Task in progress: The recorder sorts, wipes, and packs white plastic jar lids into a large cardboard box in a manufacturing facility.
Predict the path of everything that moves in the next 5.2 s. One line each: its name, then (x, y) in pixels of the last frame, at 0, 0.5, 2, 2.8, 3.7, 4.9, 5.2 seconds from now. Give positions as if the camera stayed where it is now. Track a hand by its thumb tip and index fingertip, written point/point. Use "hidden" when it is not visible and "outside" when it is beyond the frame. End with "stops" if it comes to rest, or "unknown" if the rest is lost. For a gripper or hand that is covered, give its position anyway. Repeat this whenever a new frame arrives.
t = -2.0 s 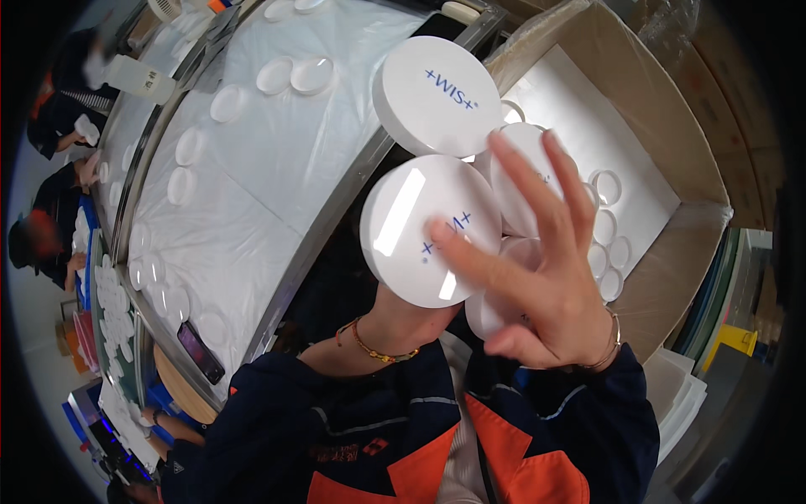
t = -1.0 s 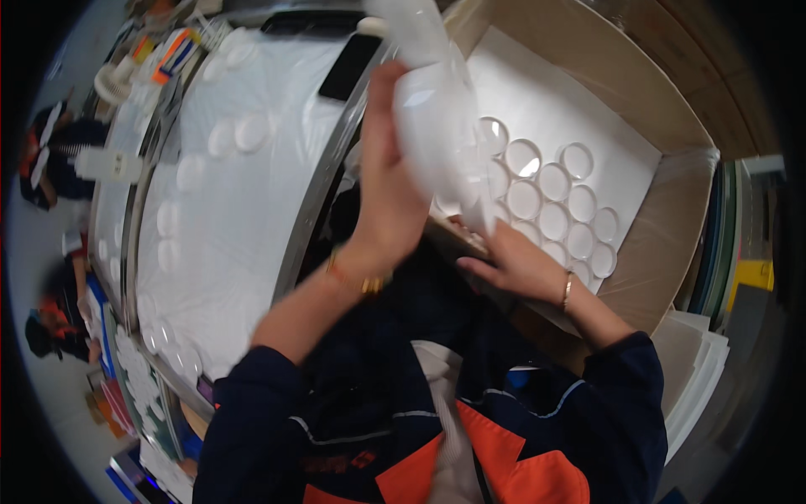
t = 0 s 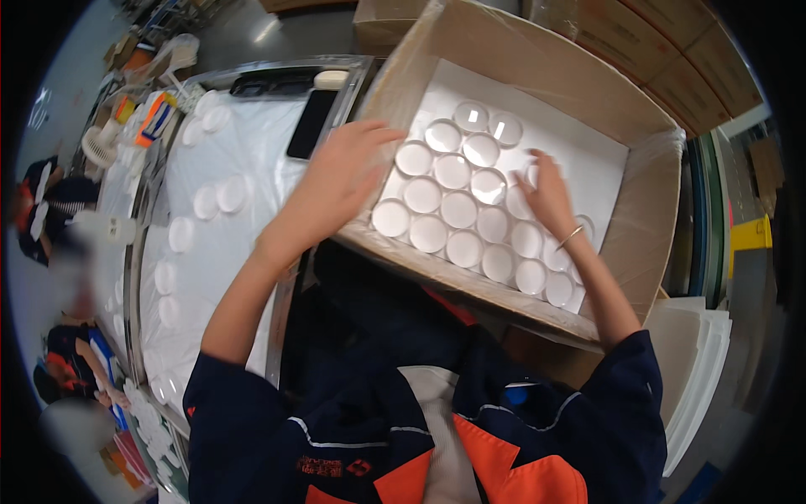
pair of white jar lids: hidden hidden (238, 387) (223, 375) (443, 279) (565, 136) (568, 181)
white jar lid: hidden hidden hidden (236, 432) (278, 224) (311, 230) (333, 236)
white jar lid: hidden hidden hidden (254, 450) (318, 316) (305, 310) (314, 312)
left hand: (367, 172)/(385, 139) (195, 379)/(172, 378) (231, 433)/(212, 411) (230, 423)/(230, 414) (303, 323)/(329, 276) (286, 293)/(314, 255) (295, 301)/(324, 261)
right hand: (509, 180)/(521, 160) (528, 146)/(531, 141) (517, 103)/(519, 99) (517, 123)/(515, 117) (443, 247)/(431, 225) (572, 159)/(576, 155) (566, 195)/(563, 186)

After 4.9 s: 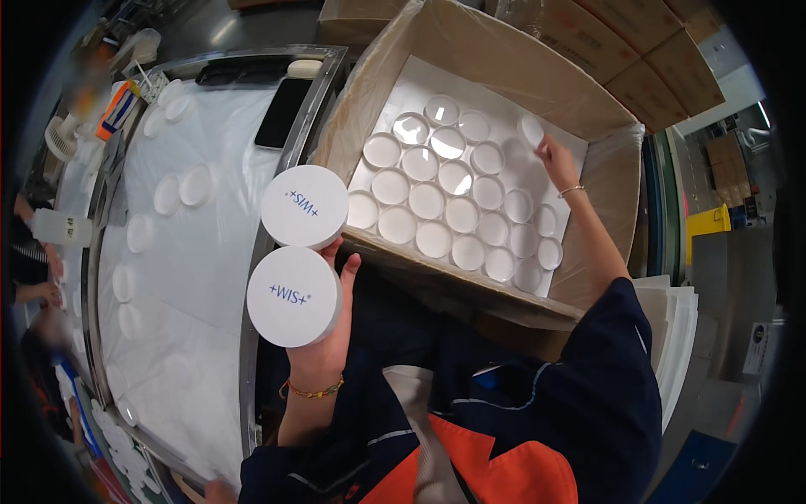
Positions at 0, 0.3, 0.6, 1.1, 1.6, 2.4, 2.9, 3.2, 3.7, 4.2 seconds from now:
pair of white jar lids: (531, 132) (533, 175) (525, 177) hidden hidden hidden hidden hidden hidden hidden
white jar lid: (305, 205) (329, 211) (367, 229) (431, 252) (513, 172) (512, 173) hidden hidden hidden hidden
white jar lid: (293, 296) (303, 298) (323, 300) (343, 312) (336, 325) (394, 307) (510, 124) (502, 132) (478, 122) hidden
left hand: (273, 278)/(301, 236) (283, 286)/(311, 244) (310, 287)/(338, 248) (325, 297)/(358, 261) (345, 290)/(351, 281) (383, 299)/(380, 275) (337, 292)/(333, 262) (323, 314)/(322, 291) (329, 322)/(329, 300) (189, 378)/(169, 369)
right hand: (539, 153)/(542, 150) (531, 188)/(528, 179) (504, 195)/(500, 173) (467, 223)/(413, 220) (512, 166)/(520, 161) (492, 211)/(486, 186) (521, 123)/(520, 112) (514, 134)/(512, 127) (489, 127)/(486, 106) (422, 121)/(424, 99)

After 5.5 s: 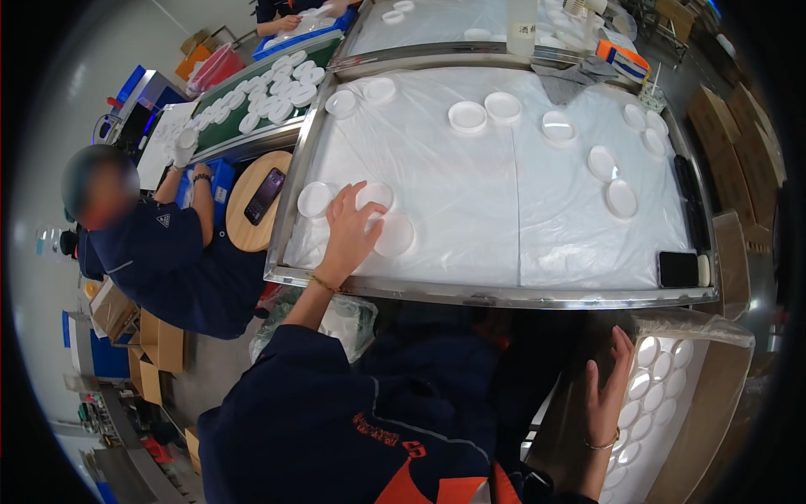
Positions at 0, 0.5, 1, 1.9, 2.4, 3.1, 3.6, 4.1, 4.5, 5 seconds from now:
pair of white jar lids: (383, 217) (352, 163) (367, 101) (578, 374) (601, 404) (606, 416) (690, 425) (661, 424) hidden hidden
pair of white jar lids: hidden hidden (342, 123) (614, 303) hidden hidden (656, 383) (652, 422) (621, 410) (675, 461)
left hand: (378, 223)/(377, 209) (349, 167)/(347, 154) (360, 113)/(356, 108) (554, 296)/(581, 280) unknown
right hand: (595, 366)/(616, 331) (592, 363)/(615, 329) (588, 362)/(610, 330) (622, 381)/(612, 350) (626, 418)/(604, 374) (626, 433)/(615, 388) (672, 435)/(676, 433) (639, 446)/(650, 436) (608, 432)/(628, 413) (671, 474)/(669, 478)

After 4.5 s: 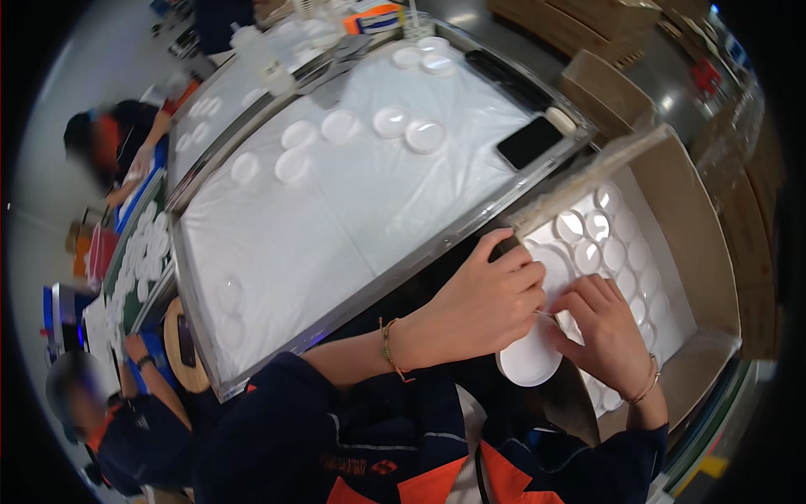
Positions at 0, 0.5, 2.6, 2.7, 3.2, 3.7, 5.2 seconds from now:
pair of white jar lids: (536, 315) (695, 277) (679, 338) (677, 329) (659, 343) hidden hidden
pair of white jar lids: hidden hidden (378, 196) (373, 204) (378, 155) (471, 304) (516, 280)
pair of white jar lids: hidden hidden (355, 212) (350, 224) (379, 213) (378, 258) (398, 247)
left hand: (532, 317)/(533, 305) (276, 168)/(254, 151) (355, 212)/(376, 196) (348, 226)/(372, 206) (360, 207)/(368, 179) (354, 282)/(396, 244) (388, 286)/(415, 220)
right hand: (557, 337)/(558, 308) (702, 289)/(704, 293) (666, 332)/(683, 324) (663, 316)/(683, 304) (536, 316)/(545, 259) (523, 295)/(469, 277) (539, 284)/(520, 244)

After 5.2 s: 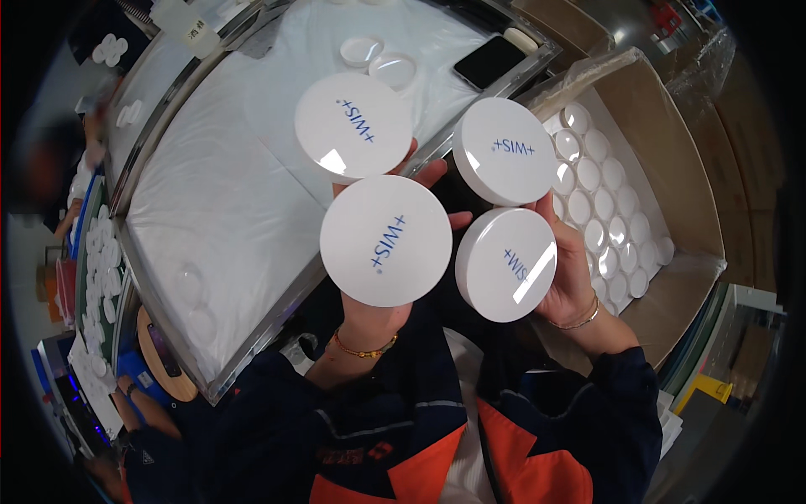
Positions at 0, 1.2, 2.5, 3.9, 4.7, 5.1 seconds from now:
pair of white jar lids: (505, 208) (511, 175) (652, 242) hidden hidden hidden
pair of white jar lids: (370, 184) (335, 146) (379, 70) (463, 211) (478, 214) (471, 216)
white jar lid: hidden hidden (390, 78) (534, 242) (538, 242) (540, 244)
left hand: (368, 233)/(385, 151) (348, 158)/(337, 136) (338, 86)/(373, 64) (401, 255)/(448, 204) (417, 265)/(463, 208) (381, 252)/(433, 208)
right hand: (533, 209)/(503, 168) (543, 168)/(511, 148) (643, 223)/(643, 216) (578, 259)/(529, 245) (579, 253)/(535, 231) (577, 258)/(531, 226)

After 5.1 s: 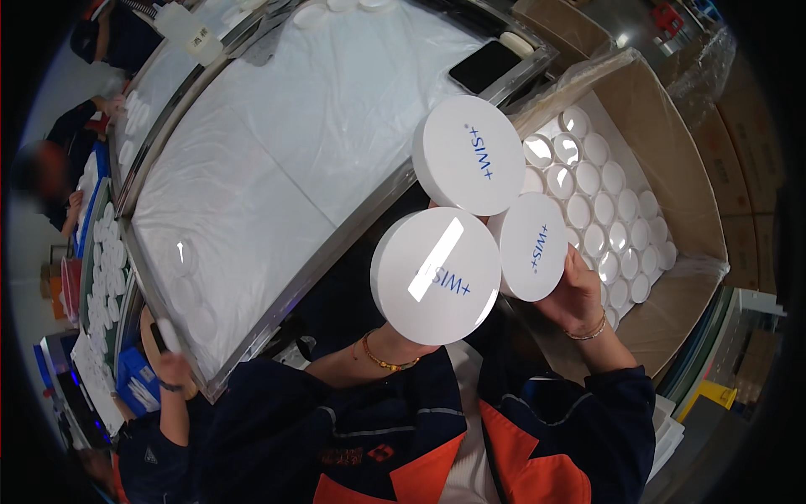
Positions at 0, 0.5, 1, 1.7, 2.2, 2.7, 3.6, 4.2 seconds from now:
pair of white jar lids: (452, 217) (564, 213) (609, 120) (597, 131) (633, 142) hidden hidden hidden
white jar lid: (531, 246) (634, 154) (629, 185) hidden hidden hidden hidden hidden
white separator sheet: (650, 430) (650, 430) (650, 430) (650, 430) (607, 435) (623, 384) (634, 230) (614, 226)
left hand: (370, 254)/(421, 210) (539, 213)/(538, 192) (605, 117)/(601, 110) (583, 136)/(583, 126) (578, 180)/(601, 166) (645, 224)/(673, 179) (610, 195)/(624, 172) (573, 171)/(579, 143)
right hand: (569, 259)/(523, 228) (632, 172)/(633, 165) (620, 200)/(623, 192) (677, 377)/(692, 369) (636, 446)/(637, 448) unknown

